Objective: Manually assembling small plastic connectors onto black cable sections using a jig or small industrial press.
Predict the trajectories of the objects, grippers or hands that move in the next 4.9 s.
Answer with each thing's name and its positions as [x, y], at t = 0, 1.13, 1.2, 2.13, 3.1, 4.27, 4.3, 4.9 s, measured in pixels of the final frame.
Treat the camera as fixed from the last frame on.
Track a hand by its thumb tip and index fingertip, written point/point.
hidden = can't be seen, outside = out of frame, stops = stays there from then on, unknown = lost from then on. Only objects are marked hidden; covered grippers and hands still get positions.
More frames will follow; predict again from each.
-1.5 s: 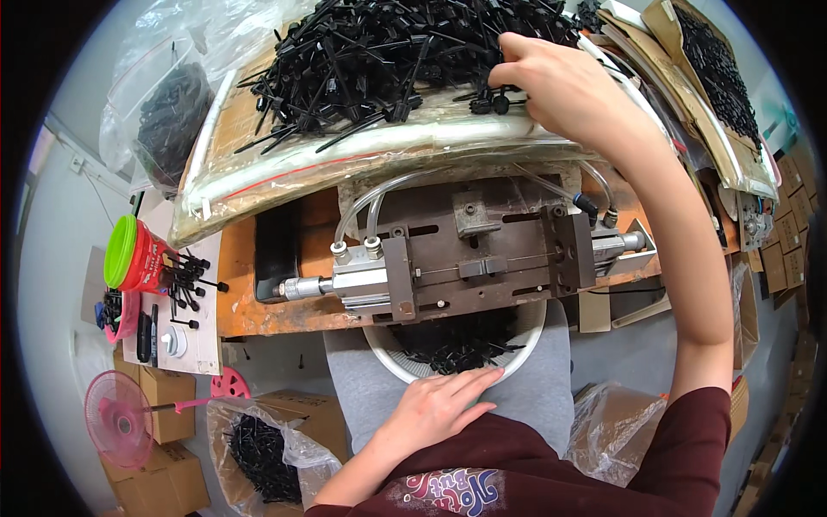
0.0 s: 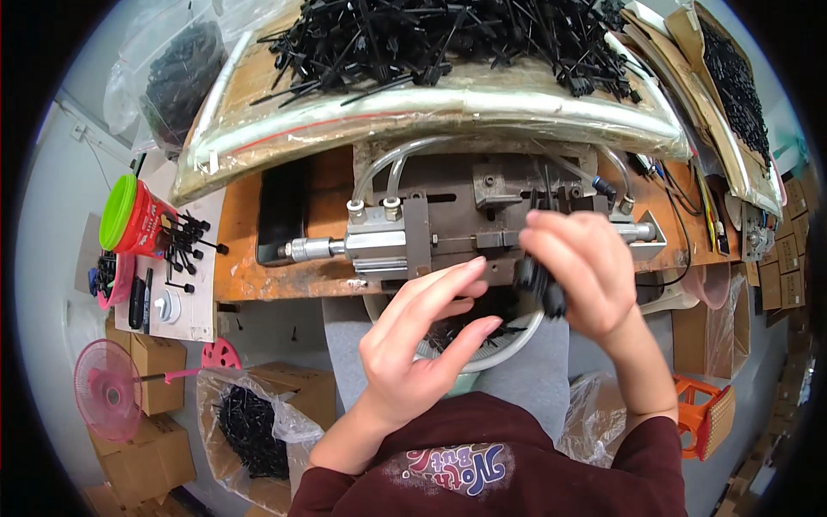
bunch of black plastic pins: [543, 269] [608, 284] [605, 284] [636, 281] [604, 279] hidden hidden hidden
left hand: [485, 315]/[481, 275] [500, 304]/[504, 281] [499, 302]/[503, 279] [502, 315]/[505, 291] [500, 312]/[506, 288] [485, 382]/[484, 358] [487, 382]/[486, 357] [485, 389]/[493, 351]
right hand: [545, 265]/[537, 231] [634, 268]/[617, 275] [627, 269]/[609, 276] [627, 290]/[636, 258] [565, 305]/[595, 260] [516, 310]/[514, 289] [516, 311]/[514, 289] [601, 76]/[581, 52]

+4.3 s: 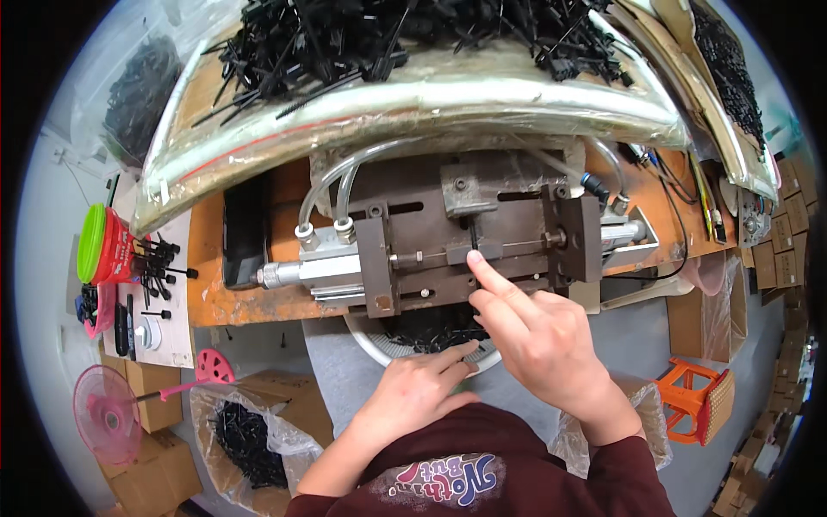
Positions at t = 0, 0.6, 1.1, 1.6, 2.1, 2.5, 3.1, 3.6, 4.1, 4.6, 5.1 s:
bunch of black plastic pins: hidden [558, 60] [497, 58] [486, 62] [600, 14] outside [613, 108] [629, 225] [606, 268] [651, 243] [632, 285]
black plastic pin: hidden hidden hidden hidden hidden hidden hidden hidden hidden [484, 289] [475, 239]
left hand: [472, 396]/[469, 370] [470, 404]/[476, 366] [474, 406]/[484, 374] [476, 409]/[484, 382] [476, 397]/[486, 371] [492, 372]/[516, 349] [485, 288]/[437, 183] [480, 333]/[483, 309] [479, 317]/[484, 292] [485, 364]/[492, 330] [481, 319]/[481, 297]
right hand: [496, 327]/[493, 305] [586, 59]/[561, 33] [533, 57]/[505, 37] [510, 69]/[486, 50] [583, 7]/outside outside [613, 104]/[587, 78] [627, 221]/[616, 197] [603, 271]/[602, 249] [623, 233]/[626, 212] [589, 260]/[606, 245]

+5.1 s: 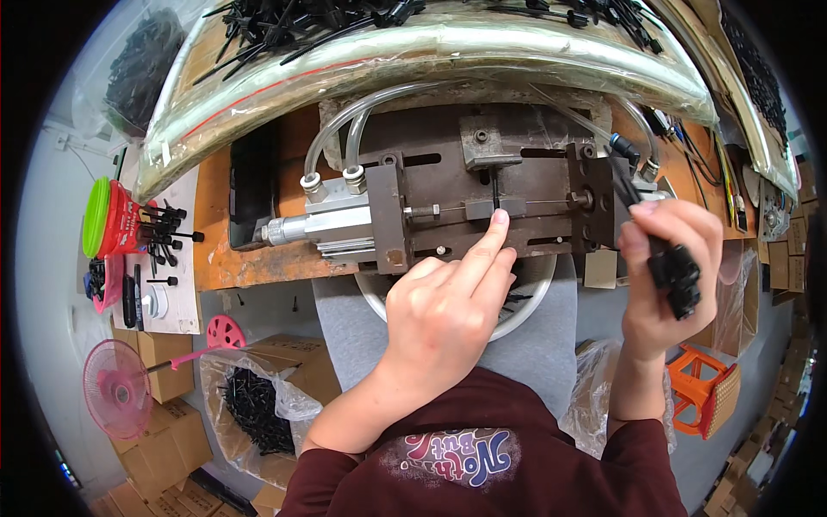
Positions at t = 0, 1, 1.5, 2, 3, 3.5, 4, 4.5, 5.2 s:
bunch of black plastic pins: [664, 256] [595, 301] [608, 310] [602, 307] [603, 261] hidden hidden hidden hidden
black plastic pin: hidden [503, 234] [495, 198] hidden hidden hidden hidden hidden hidden
black plastic pin: hidden hidden hidden hidden [537, 284] [495, 199] [496, 192] hidden hidden
black plastic pin: hidden hidden hidden hidden hidden [636, 271] [598, 275] [499, 213] [466, 299]
left hand: [499, 283]/[501, 258] [499, 316]/[514, 283] [494, 288]/[499, 261] [509, 319]/[516, 287] [514, 315]/[519, 291] [490, 289]/[484, 275] [494, 281]/[492, 262] [473, 373]/[462, 351] [447, 372]/[442, 351]
right hand: [619, 225]/[639, 209] [563, 265]/[574, 246] [584, 272]/[600, 256] [575, 263]/[578, 243] [593, 256]/[600, 218] [639, 333]/[649, 223] [562, 315]/[596, 283] [521, 284]/[514, 261] [497, 340]/[487, 320]

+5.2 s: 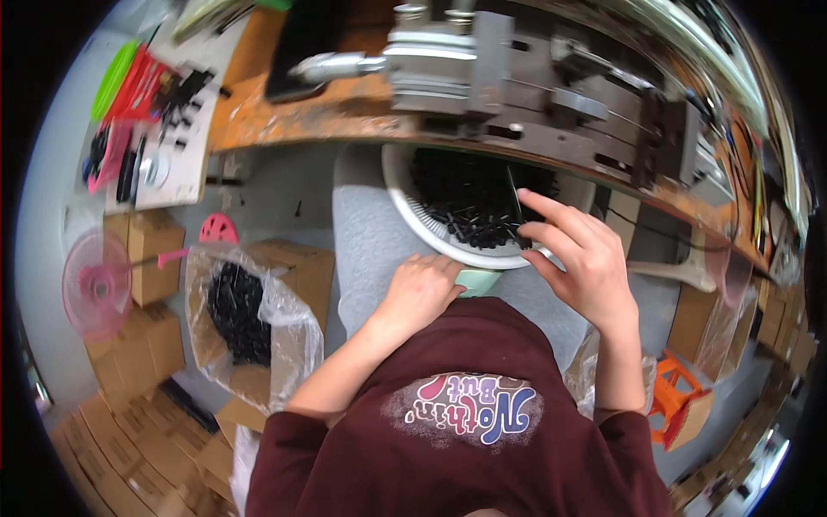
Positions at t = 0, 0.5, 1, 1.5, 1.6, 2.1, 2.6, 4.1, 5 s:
left hand: [460, 292]/[459, 268] [485, 293]/[476, 283] [476, 290]/[469, 281] [466, 289]/[468, 277] [466, 290]/[472, 274] [450, 260]/[464, 249] [456, 262]/[467, 250] [502, 223]/[512, 233] [599, 374]/[646, 315]
right hand: [536, 256]/[535, 229] [630, 264]/[634, 235] [722, 218]/[692, 205] unknown

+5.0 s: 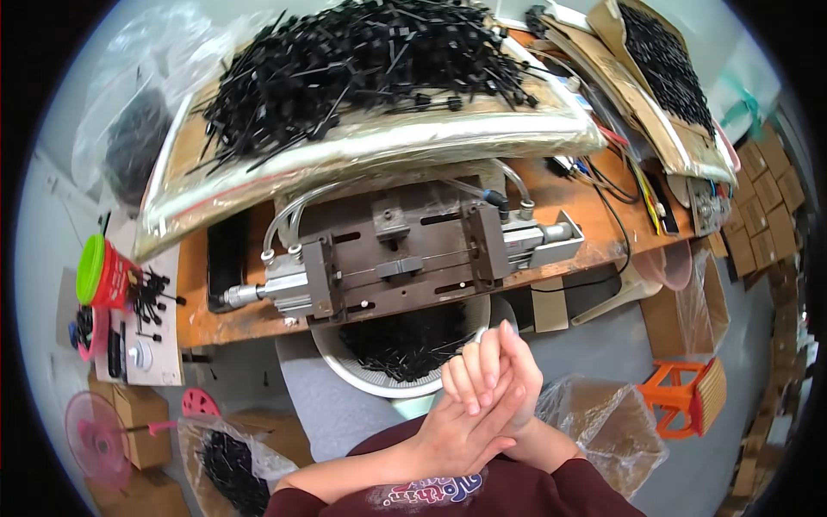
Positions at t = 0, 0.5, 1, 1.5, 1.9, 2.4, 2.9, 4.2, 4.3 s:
bunch of black plastic pins: [437, 102] [437, 102] [437, 102] [429, 101] [434, 103] [458, 84] [475, 225] [487, 334] [486, 334]
left hand: [512, 442]/[519, 387] [387, 502]/[422, 489] [476, 423]/[514, 391] [462, 425]/[489, 395] [462, 423]/[487, 398] [461, 417]/[484, 391] [348, 376]/[323, 350] [418, 332]/[415, 310] [419, 329]/[416, 308]
right hand: [517, 324]/[487, 376] [400, 354]/[388, 401] [654, 196]/[624, 268] [444, 98]/[440, 75] [457, 111]/[448, 97] [477, 97]/[459, 79] [468, 223]/[469, 219] [453, 349]/[451, 344] [454, 352]/[453, 349]

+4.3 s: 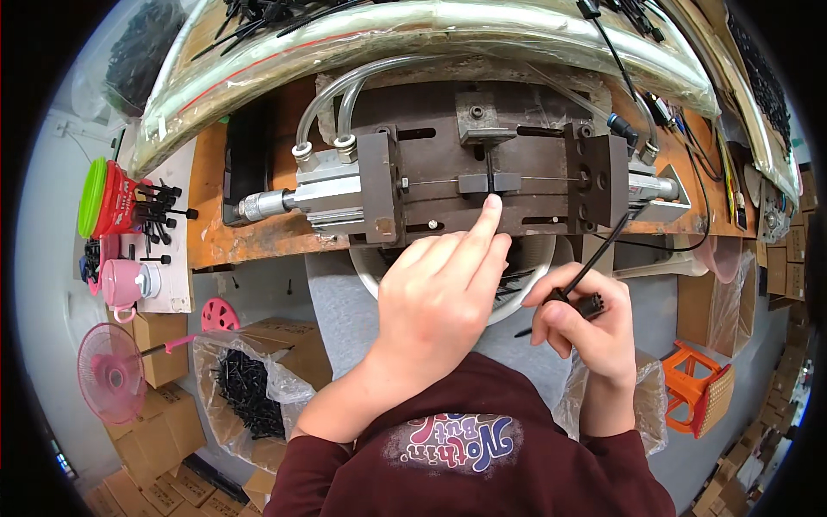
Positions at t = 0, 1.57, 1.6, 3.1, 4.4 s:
black plastic pin: hidden [607, 315] [609, 315] [492, 167] hidden
black plastic pin: [609, 47] [609, 47] [609, 47] [609, 47] [487, 306]
left hand: [492, 267]/[496, 241] [499, 259]/[498, 232] [498, 258]/[497, 232] [476, 312]/[475, 282] [475, 337]/[478, 279]
right hand: [537, 307]/[534, 301] [700, 332]/[570, 300] [699, 336]/[575, 300] [497, 258]/[504, 244] [526, 279]/[519, 242]

